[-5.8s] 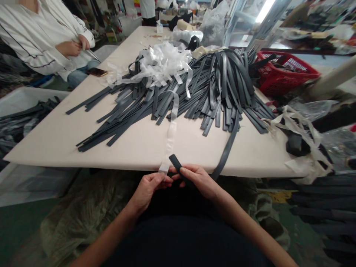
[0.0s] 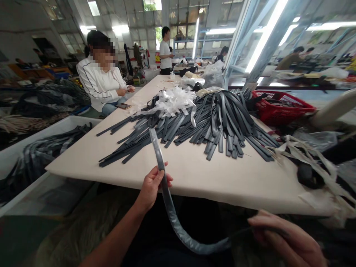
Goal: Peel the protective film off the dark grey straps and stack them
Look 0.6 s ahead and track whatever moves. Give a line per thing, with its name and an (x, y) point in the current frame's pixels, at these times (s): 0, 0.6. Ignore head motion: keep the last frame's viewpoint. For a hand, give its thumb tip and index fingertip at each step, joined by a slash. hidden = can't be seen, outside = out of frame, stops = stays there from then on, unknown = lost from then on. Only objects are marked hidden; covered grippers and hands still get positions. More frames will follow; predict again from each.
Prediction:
dark grey strap: (192, 245) (175, 221)
translucent film strip: (179, 231) (172, 217)
left hand: (164, 171)/(167, 164) (156, 176)/(164, 171)

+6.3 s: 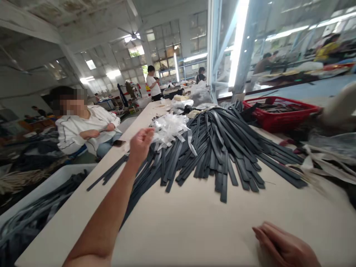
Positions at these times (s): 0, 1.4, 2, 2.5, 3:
translucent film strip: (154, 137) (155, 196) (163, 203) (170, 187) (174, 179)
left hand: (150, 133)/(149, 132) (157, 214)/(163, 218) (165, 248)/(173, 263) (149, 213)/(158, 215) (106, 217)/(97, 207)
right hand: (252, 234)/(261, 243) (188, 208)/(186, 215) (157, 178)/(157, 186) (163, 174)/(164, 178) (168, 173)/(169, 175)

